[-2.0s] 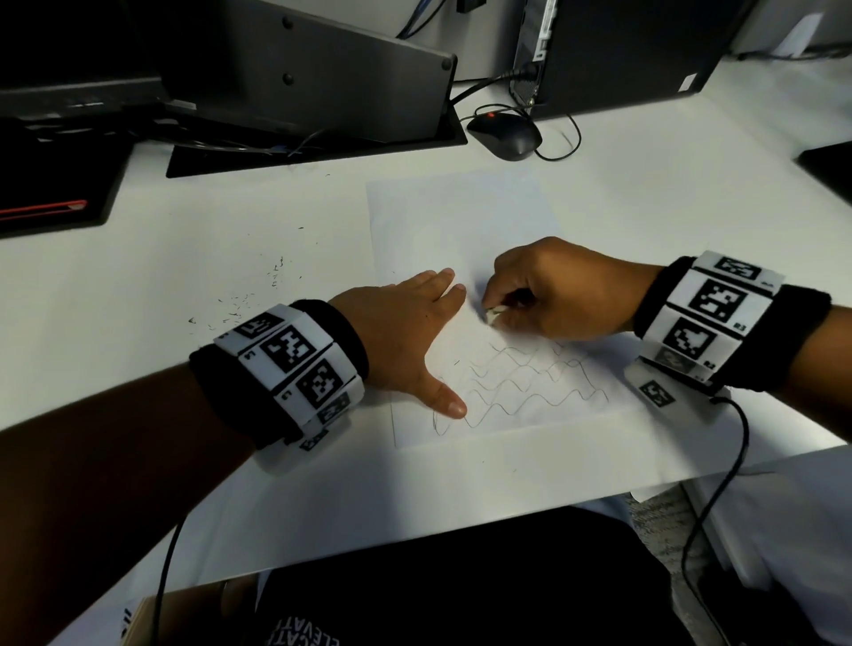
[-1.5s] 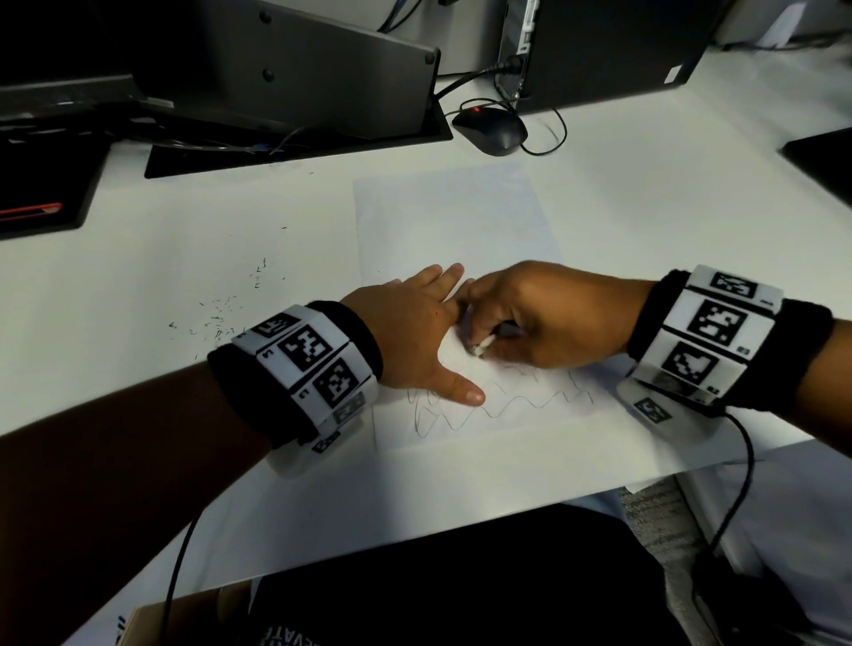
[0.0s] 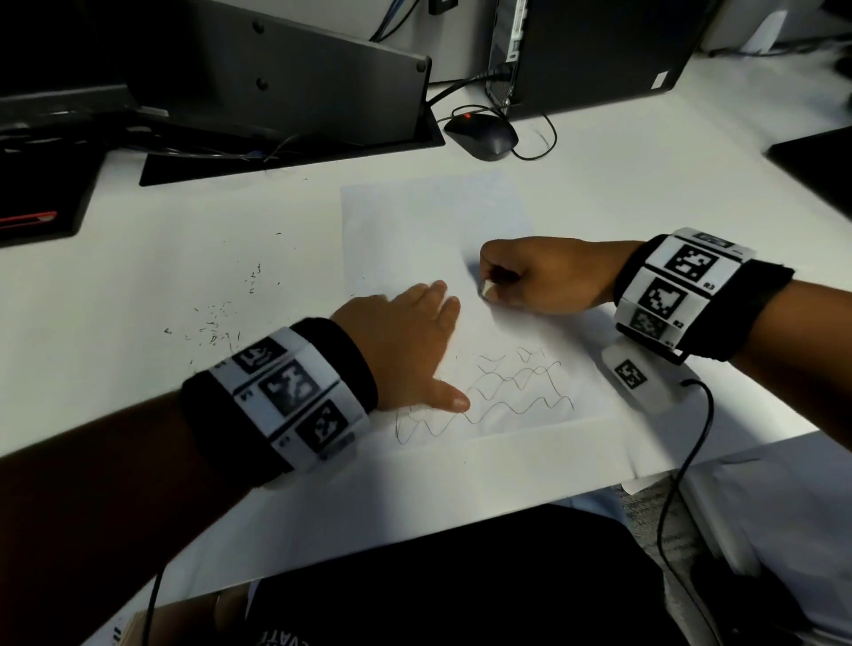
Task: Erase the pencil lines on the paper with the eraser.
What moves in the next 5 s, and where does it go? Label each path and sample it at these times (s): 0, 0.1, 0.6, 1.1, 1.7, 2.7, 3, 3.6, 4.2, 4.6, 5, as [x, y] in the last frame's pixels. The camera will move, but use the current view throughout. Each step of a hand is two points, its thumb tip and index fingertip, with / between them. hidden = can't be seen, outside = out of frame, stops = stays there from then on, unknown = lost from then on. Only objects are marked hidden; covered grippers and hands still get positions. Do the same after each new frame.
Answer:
small white eraser: [486, 289] [485, 289] [486, 288] [486, 289] [485, 289] [393, 341] [399, 344] [407, 354] [411, 362] [415, 339] [423, 349]
left hand: [477, 402]/[463, 293] [507, 415]/[490, 306] [477, 445]/[398, 329] [533, 460]/[477, 333] [404, 415]/[391, 292] [407, 425]/[401, 303] [408, 424]/[396, 294] [407, 427]/[391, 286] [406, 426]/[390, 286] [410, 424]/[394, 283] [428, 425]/[428, 304]
right hand: [490, 294]/[501, 296] [490, 294]/[502, 294] [492, 293]/[501, 294] [490, 294]/[500, 294] [490, 297]/[494, 299] [395, 361]/[388, 360] [399, 360]/[394, 360] [408, 369]/[405, 369] [410, 372]/[407, 375] [416, 342]/[408, 342] [428, 361]/[422, 362]

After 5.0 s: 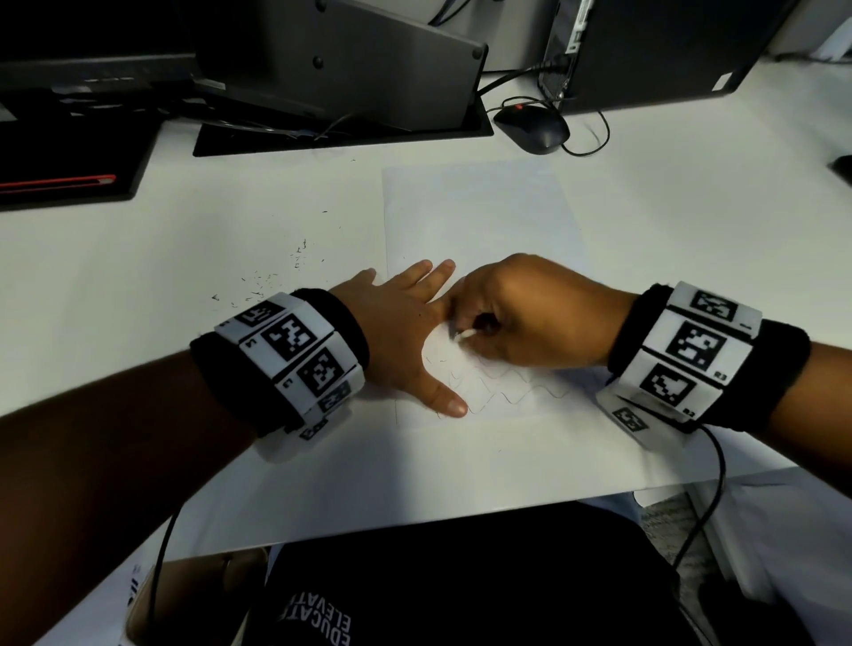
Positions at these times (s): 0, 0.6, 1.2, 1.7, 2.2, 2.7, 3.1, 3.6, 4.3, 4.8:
small white eraser: [465, 336] [472, 328] [473, 338] [473, 366] [476, 335] [475, 366] [488, 334] [493, 364] [498, 352] [483, 352]
left hand: [465, 411]/[469, 293] [464, 412]/[465, 284] [464, 413]/[465, 281] [464, 412]/[464, 279] [487, 407]/[490, 303] [482, 412]/[488, 301] [482, 413]/[485, 283] [483, 411]/[483, 277] [494, 401]/[500, 311] [494, 405]/[484, 339]
right hand: [469, 347]/[462, 348] [475, 343]/[465, 343] [475, 352]/[470, 354] [475, 365]/[474, 368] [481, 345]/[468, 342] [480, 367]/[467, 366] [491, 346]/[472, 346] [492, 358]/[482, 364] [502, 354]/[489, 354] [489, 354]/[483, 359]

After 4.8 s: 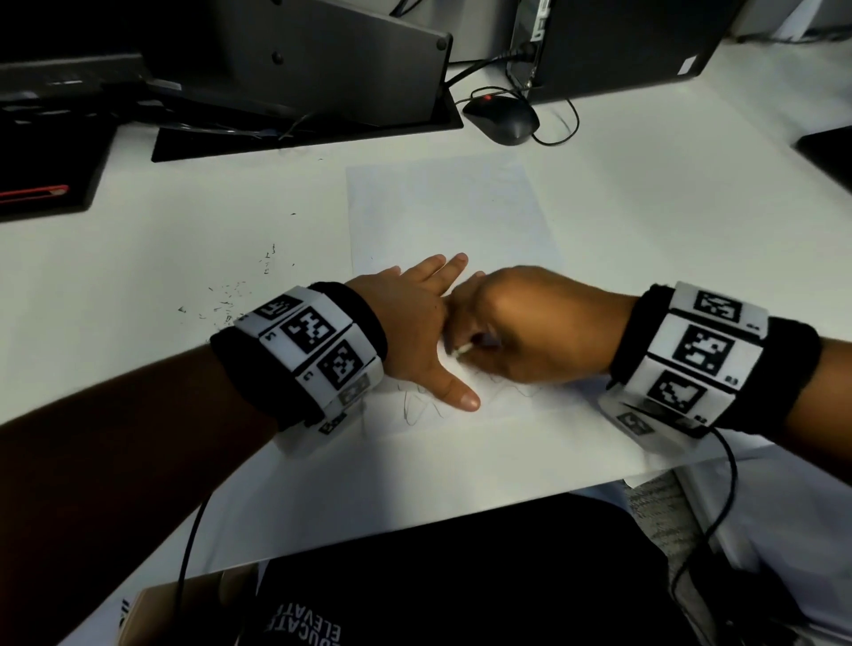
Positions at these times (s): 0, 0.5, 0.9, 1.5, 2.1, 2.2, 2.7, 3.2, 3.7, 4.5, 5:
small white eraser: [461, 350] [491, 280] [490, 283] [493, 281] [499, 269] [496, 267] [495, 269] [494, 269] [475, 284] [458, 349] [459, 324]
white sheet of paper with pencil lines: [454, 276] [454, 276] [454, 276] [454, 276] [454, 276] [454, 276] [454, 276] [454, 276] [442, 282] [420, 279] [420, 279]
left hand: [474, 404]/[463, 336] [518, 464]/[500, 326] [471, 435]/[392, 316] [415, 504]/[361, 351] [430, 392]/[350, 320] [445, 348]/[366, 301] [488, 368]/[443, 280] [509, 379]/[459, 302] [453, 396]/[438, 270] [472, 403]/[469, 317] [471, 405]/[467, 309]
right hand: [467, 353]/[461, 357] [493, 279]/[509, 281] [491, 285]/[507, 287] [494, 284]/[511, 284] [507, 275]/[516, 274] [506, 275]/[514, 274] [503, 275]/[511, 274] [502, 272]/[508, 271] [481, 283]/[494, 285] [462, 355]/[456, 356] [464, 342]/[454, 343]

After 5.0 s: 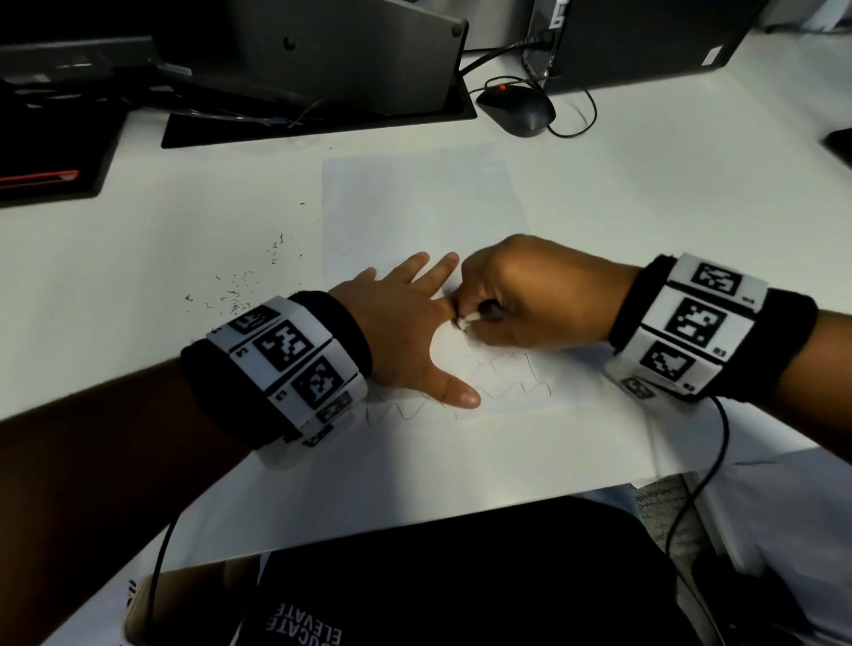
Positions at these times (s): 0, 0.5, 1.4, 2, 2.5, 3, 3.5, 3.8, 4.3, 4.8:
small white eraser: [467, 320] [474, 337] [487, 310] [485, 337] [489, 351] [500, 314] [500, 366] [501, 366] [496, 310] [502, 344]
left hand: [477, 403]/[476, 304] [475, 404]/[478, 295] [472, 407]/[474, 280] [492, 402]/[492, 303] [492, 403]/[491, 290] [492, 402]/[489, 281] [491, 401]/[486, 279] [489, 401]/[487, 277] [505, 396]/[499, 283] [503, 399]/[495, 281]
right hand: [472, 338]/[462, 339] [481, 350]/[468, 352] [491, 319]/[473, 322] [488, 343]/[475, 344] [493, 358]/[482, 360] [504, 334]/[486, 334] [506, 368]/[494, 369] [506, 370]/[496, 375] [501, 318]/[489, 314] [508, 355]/[496, 357]

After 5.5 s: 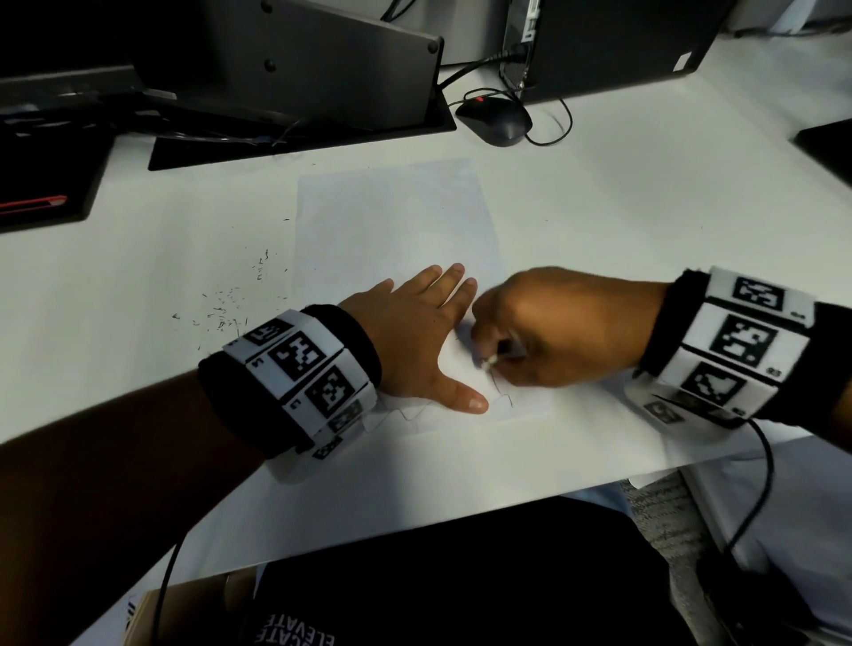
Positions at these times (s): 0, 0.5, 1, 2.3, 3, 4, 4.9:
small white eraser: [489, 361] [489, 326] [498, 324] [495, 343] [506, 335] stops
left hand: [484, 403]/[474, 282] [484, 403]/[472, 281] [499, 405]/[494, 292] [507, 406]/[495, 292] [473, 494]/[411, 357] [457, 446]/[373, 348] [533, 481]/[484, 366]
right hand: [494, 363]/[480, 364] [493, 342]/[480, 342] [501, 335]/[489, 332] [499, 347]/[496, 350] [511, 338]/[519, 332] stops

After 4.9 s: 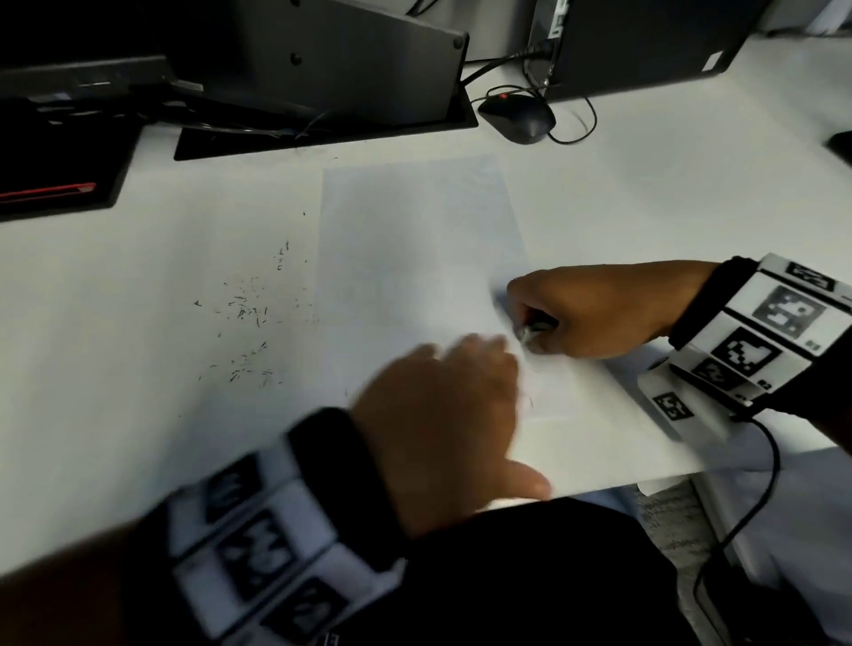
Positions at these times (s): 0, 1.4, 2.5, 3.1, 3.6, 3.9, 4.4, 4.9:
small white eraser: [527, 334] [443, 321] [438, 351] [450, 328] [459, 358] [457, 361] [471, 342] [481, 321]
white sheet of paper with pencil lines: [422, 282] [488, 252] [479, 255] stops
left hand: [549, 480]/[501, 363] [424, 374]/[439, 310] [428, 391]/[438, 281] [430, 389]/[434, 271] [460, 385]/[470, 299] [461, 387]/[471, 310] [461, 387]/[472, 297] [462, 388]/[473, 284]
right hand: [531, 341]/[539, 332] [437, 331]/[437, 324] [438, 353]/[436, 354] [453, 334]/[445, 340] [461, 357]/[452, 364] [466, 361]/[451, 364] [475, 349]/[454, 346] [484, 340]/[465, 336]

